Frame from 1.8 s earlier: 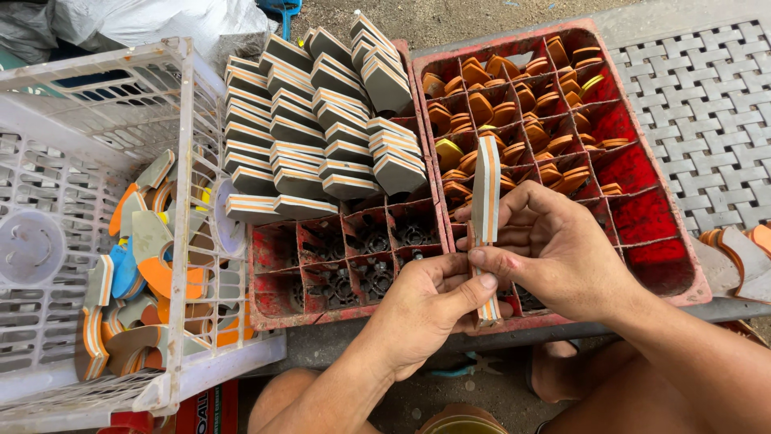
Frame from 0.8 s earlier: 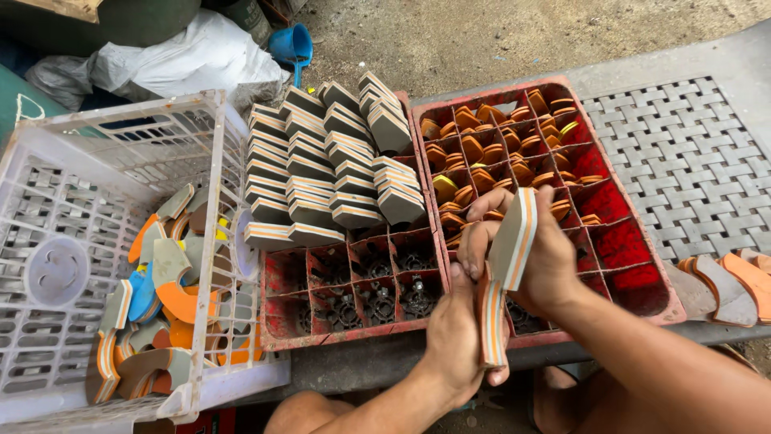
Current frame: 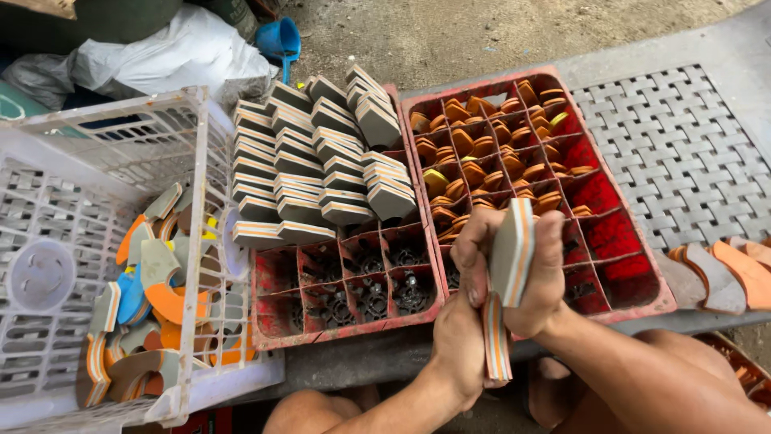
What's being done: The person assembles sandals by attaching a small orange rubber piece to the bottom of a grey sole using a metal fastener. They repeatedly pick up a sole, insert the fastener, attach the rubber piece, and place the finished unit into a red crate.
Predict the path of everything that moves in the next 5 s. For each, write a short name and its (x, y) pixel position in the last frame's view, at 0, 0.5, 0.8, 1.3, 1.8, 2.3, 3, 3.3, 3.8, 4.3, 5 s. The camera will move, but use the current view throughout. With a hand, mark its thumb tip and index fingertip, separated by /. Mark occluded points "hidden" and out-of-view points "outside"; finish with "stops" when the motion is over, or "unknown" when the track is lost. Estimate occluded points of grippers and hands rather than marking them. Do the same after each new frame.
grey layered sole with red-brown rubber piece: (506, 289) (485, 242) (480, 260) (457, 239) (458, 244) (484, 264) (472, 298) (471, 301) (452, 261) outside (128, 318)
left hand: (464, 267)/(503, 290) (435, 258)/(473, 274) (491, 348)/(503, 304) (480, 312)/(462, 269) (479, 317)/(462, 266) (424, 265)/(499, 285) (487, 288)/(510, 324) (482, 290)/(506, 319) (417, 257)/(463, 298) (36, 329)/outside (331, 228)/(278, 243)
right hand: (552, 225)/(474, 269) (494, 232)/(478, 210) (501, 250)/(473, 217) (483, 264)/(491, 258) (484, 267)/(491, 259) (518, 299)/(469, 219) (522, 248)/(479, 281) (500, 279)/(477, 280) (495, 226)/(485, 212) (596, 198)/(605, 190) (577, 210)/(584, 200)

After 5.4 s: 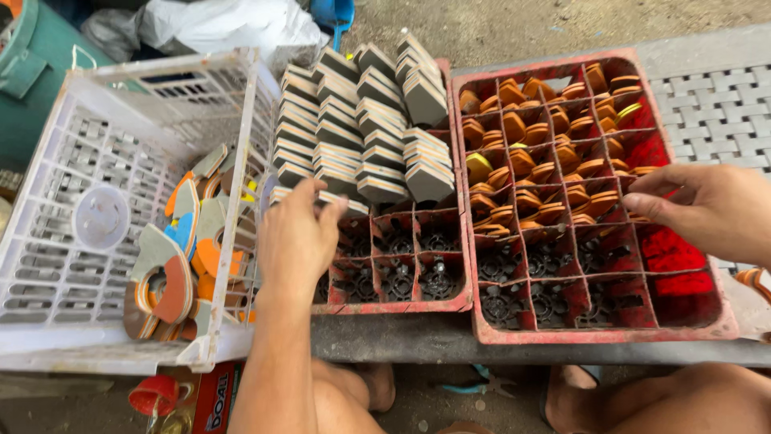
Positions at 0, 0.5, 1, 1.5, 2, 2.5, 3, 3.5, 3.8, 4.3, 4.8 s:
grey layered sole with orange stripe: (342, 204) (347, 202) (334, 202) (494, 321) (479, 260) (468, 256) (457, 236) (465, 242) (466, 242) (502, 263) (498, 255)
curved orange rubber piece: (646, 215) (646, 215) (646, 215) (646, 215) (646, 215) (665, 195) (687, 172) (561, 261) (525, 276) (561, 280) (512, 292)
left hand: (337, 204)/(324, 190) (339, 193)/(327, 181) (326, 200)/(314, 198) (467, 337)/(453, 290) (487, 282)/(487, 268) (470, 275)/(466, 257) (457, 249)/(461, 241) (462, 255)/(476, 247) (467, 262)/(482, 251) (499, 283)/(504, 264) (496, 275)/(500, 250)
right hand: (634, 204)/(646, 192) (632, 212)/(641, 202) (645, 220)/(655, 206) (516, 327)/(500, 299) (632, 205)/(634, 184) (646, 220)/(648, 213) (710, 140)/(702, 137) (534, 254)/(537, 218) (519, 261)/(511, 222) (564, 259)/(548, 222) (510, 273)/(507, 254)

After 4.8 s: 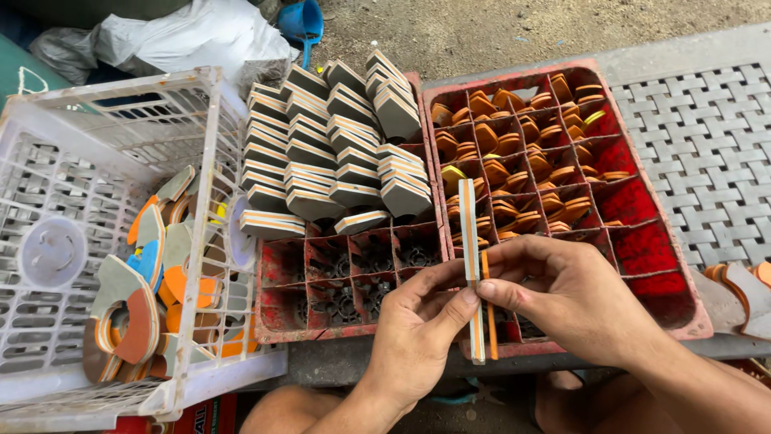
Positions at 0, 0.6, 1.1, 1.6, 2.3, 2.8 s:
grey layered sole with orange stripe: (472, 270) (475, 270) (483, 267) (458, 250) (455, 255) (479, 270)
curved orange rubber piece: (489, 306) (489, 314) (493, 318) (476, 291) (470, 295) (484, 333)
left hand: (472, 291)/(475, 263) (477, 297)/(480, 266) (483, 297)/(482, 259) (475, 295)/(472, 257) (474, 302)/(479, 262) (485, 316)/(443, 238)
right hand: (485, 288)/(482, 266) (481, 287)/(481, 272) (487, 282)/(483, 266) (477, 360)/(470, 222) (475, 363)/(473, 236) (478, 287)/(467, 268)

